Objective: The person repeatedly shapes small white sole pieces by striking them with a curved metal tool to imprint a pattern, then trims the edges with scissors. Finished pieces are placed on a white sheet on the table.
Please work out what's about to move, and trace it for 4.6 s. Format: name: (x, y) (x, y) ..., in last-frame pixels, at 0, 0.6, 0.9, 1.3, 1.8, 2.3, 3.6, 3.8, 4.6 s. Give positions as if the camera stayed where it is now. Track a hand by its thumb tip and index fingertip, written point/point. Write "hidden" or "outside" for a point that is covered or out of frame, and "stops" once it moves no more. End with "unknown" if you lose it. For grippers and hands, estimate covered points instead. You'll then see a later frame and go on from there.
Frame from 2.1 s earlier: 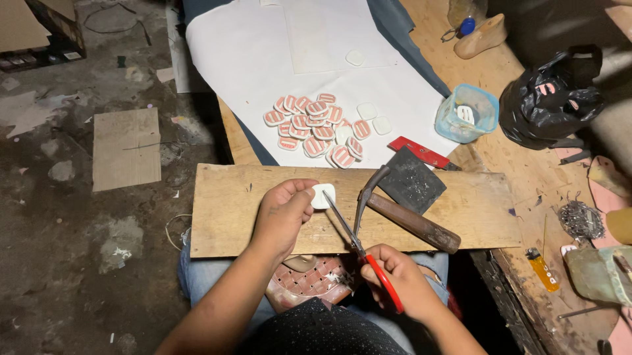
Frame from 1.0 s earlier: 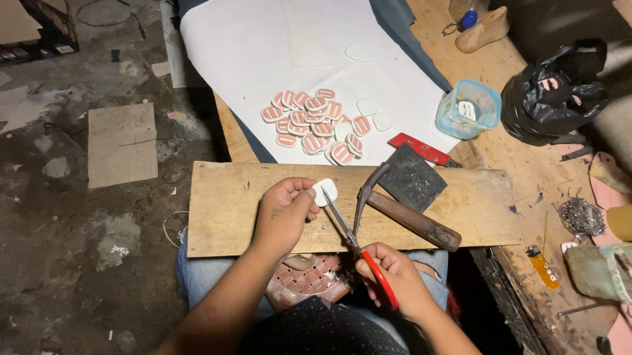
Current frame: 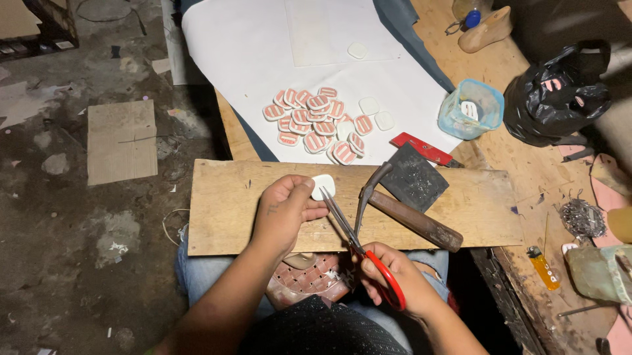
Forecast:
red-handled scissors: (359, 247) (364, 251) (365, 255) (373, 257) (367, 254) (365, 249) (365, 242) (365, 243) (373, 248)
left hand: (309, 182)/(316, 186) (313, 184)/(323, 196) (316, 186)/(324, 197) (320, 195)/(323, 184) (314, 185)/(320, 194) (313, 183)/(319, 189) (312, 174)/(320, 181) (313, 177)/(322, 186) (320, 186)/(324, 168)
right hand: (363, 261)/(356, 263) (368, 268)/(369, 270) (363, 269)/(367, 271) (375, 274)/(365, 274) (369, 269)/(363, 266) (365, 262)/(359, 263) (371, 258)/(361, 264) (371, 260)/(364, 263) (378, 264)/(365, 266)

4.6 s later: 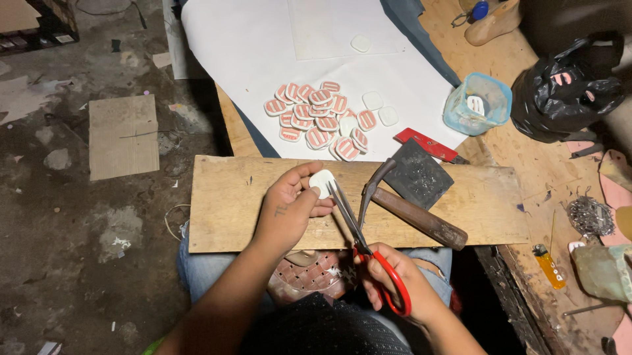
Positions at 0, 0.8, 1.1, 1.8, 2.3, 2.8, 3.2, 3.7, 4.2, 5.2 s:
red-handled scissors: (364, 248) (352, 244) (353, 246) (413, 216) (458, 171) (454, 162) stops
curved metal hammer with wooden handle: (400, 206) (400, 206) (400, 206) (400, 206) (400, 206) (418, 210) (415, 256) (408, 259) (413, 252) (418, 247)
small white rounded-square piece: (322, 183) (312, 187) (315, 190) (327, 186) (343, 197) (338, 201) (359, 205) (360, 207) (361, 226) (369, 232)
left hand: (316, 189)/(320, 173) (299, 176)/(303, 180) (301, 179)/(306, 187) (317, 181)/(322, 182) (335, 204)/(333, 193) (329, 204)/(329, 194) (348, 212)/(349, 201) (354, 217)/(356, 210) (347, 223)/(351, 218) (356, 230)/(361, 220)
right hand: (369, 261)/(358, 263) (354, 254)/(341, 260) (349, 260)/(344, 261) (423, 250)/(438, 233) (469, 198)/(482, 191) (420, 232)/(444, 215) (397, 259)/(390, 221) (385, 260)/(375, 229) (368, 252)/(390, 245) (385, 243)/(395, 229)

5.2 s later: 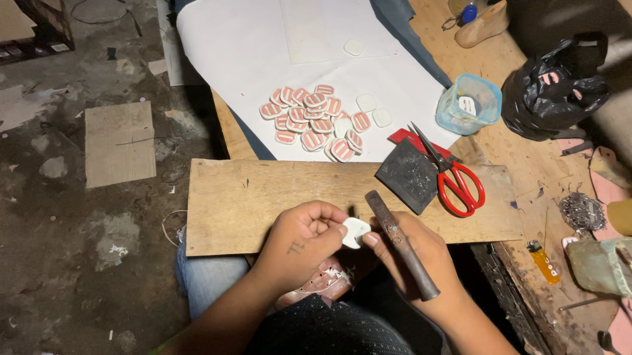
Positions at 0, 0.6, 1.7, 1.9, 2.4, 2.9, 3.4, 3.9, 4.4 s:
curved metal hammer with wooden handle: (399, 245) (388, 265) (388, 194) (374, 186) (352, 172) (357, 188) (363, 197) (367, 199) (361, 192)
small white rounded-square piece: (354, 232) (351, 216) (333, 195) (328, 193) (316, 185) (321, 192) (326, 186) (337, 182) (328, 185)
left hand: (342, 230)/(347, 221) (341, 230)/(346, 223) (323, 211)/(324, 200) (322, 207)/(323, 202) (310, 199)/(313, 199) (307, 200)/(313, 192) (321, 190)/(320, 180) (327, 182)/(327, 183) (322, 186)/(326, 181)
right hand: (367, 241)/(376, 229) (351, 259)/(374, 260) (377, 209)/(384, 184) (363, 199)/(369, 186) (347, 185)/(352, 177) (344, 203)/(344, 181) (348, 204)/(350, 182) (349, 202)/(351, 177) (345, 198)/(344, 173)

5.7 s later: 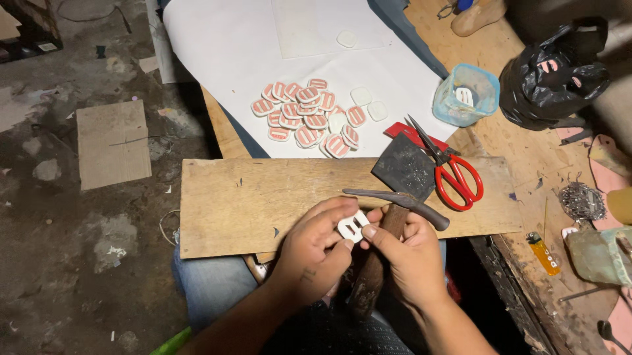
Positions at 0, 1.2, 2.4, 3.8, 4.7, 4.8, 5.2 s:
curved metal hammer with wooden handle: (392, 222) (365, 239) (359, 244) (349, 240) (366, 205) (357, 205) (342, 220)
small white rounded-square piece: (353, 226) (337, 218) (320, 213) (323, 217) (316, 208) stops
left hand: (347, 245)/(354, 208) (325, 218)/(338, 205) (311, 215)/(322, 197) (311, 221)/(318, 213) (306, 228)/(312, 218) (304, 224)/(308, 215) (309, 221)/(308, 216)
right hand: (369, 228)/(374, 215) (348, 250)/(345, 221) (346, 248)/(347, 215) (335, 246)/(336, 220) (362, 224)/(367, 211) (354, 220)/(358, 197) (345, 238)/(339, 206)

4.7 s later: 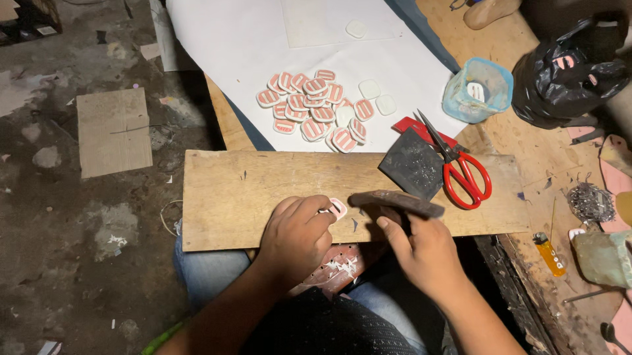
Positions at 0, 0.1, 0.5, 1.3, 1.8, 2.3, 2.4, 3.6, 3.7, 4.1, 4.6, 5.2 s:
curved metal hammer with wooden handle: (394, 207) (387, 208) (371, 225) (369, 228) (358, 203) (347, 199) (350, 195) (389, 198) stops
small white rounded-square piece: (336, 208) (333, 204) (333, 204) (338, 204) (329, 208) (326, 209) (325, 209) (372, 181) (419, 141) (462, 97) stops
small white rounded-square piece: (386, 105) (386, 105) (386, 105) (386, 105) (386, 105) (386, 105) (386, 105) (386, 105) (386, 105) (386, 105) (377, 100) (306, 161)
left hand: (324, 229)/(331, 219) (322, 225)/(327, 216) (328, 222)/(326, 216) (324, 220)/(326, 214) (318, 213)/(319, 207) (317, 207)/(315, 206) (320, 211)/(316, 209) (350, 180)/(348, 178) (342, 165)/(337, 165) (335, 172)/(322, 172) (331, 166)/(323, 161) (312, 165)/(310, 149)
right hand: (383, 225)/(388, 211) (376, 221)/(381, 197) (366, 241)/(360, 207) (361, 242)/(353, 209) (343, 211)/(341, 184) (336, 203)/(329, 179) (338, 203)/(331, 181) (404, 181)/(398, 170) (455, 138)/(453, 130) (452, 98)/(457, 91) (383, 94)/(389, 82) (417, 166)/(423, 149)

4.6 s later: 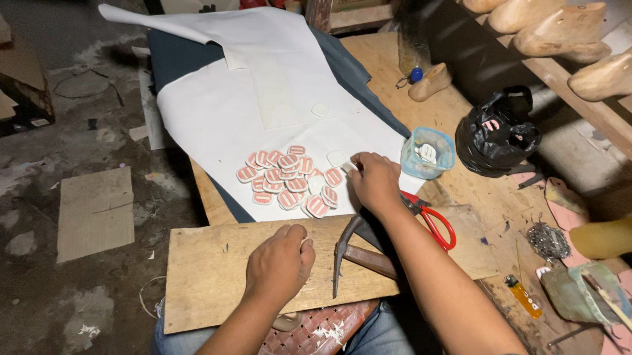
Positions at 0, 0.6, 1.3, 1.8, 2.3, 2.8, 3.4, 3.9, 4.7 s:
red-handled scissors: (420, 208) (420, 208) (359, 322) (334, 330) (337, 313) (336, 320) (331, 320) (333, 313) (319, 309)
small white rounded-square piece: (351, 169) (290, 232) (302, 233) (310, 244) (310, 247) (304, 240) (314, 247) (313, 250) (308, 244)
left hand: (309, 243)/(301, 238) (291, 243)/(289, 227) (297, 244)/(296, 232) (298, 249)/(303, 239) (297, 249)/(307, 242) (296, 257)/(297, 238) (296, 248)/(306, 252) (296, 249)/(307, 257) (297, 257)/(296, 248)
right hand: (350, 171)/(354, 160) (390, 232)/(392, 217) (368, 321)/(367, 294) (363, 315)/(343, 317) (354, 319)/(350, 315) (352, 325)/(349, 319) (359, 317)/(345, 323) (354, 324)/(349, 316) (353, 316)/(341, 319)

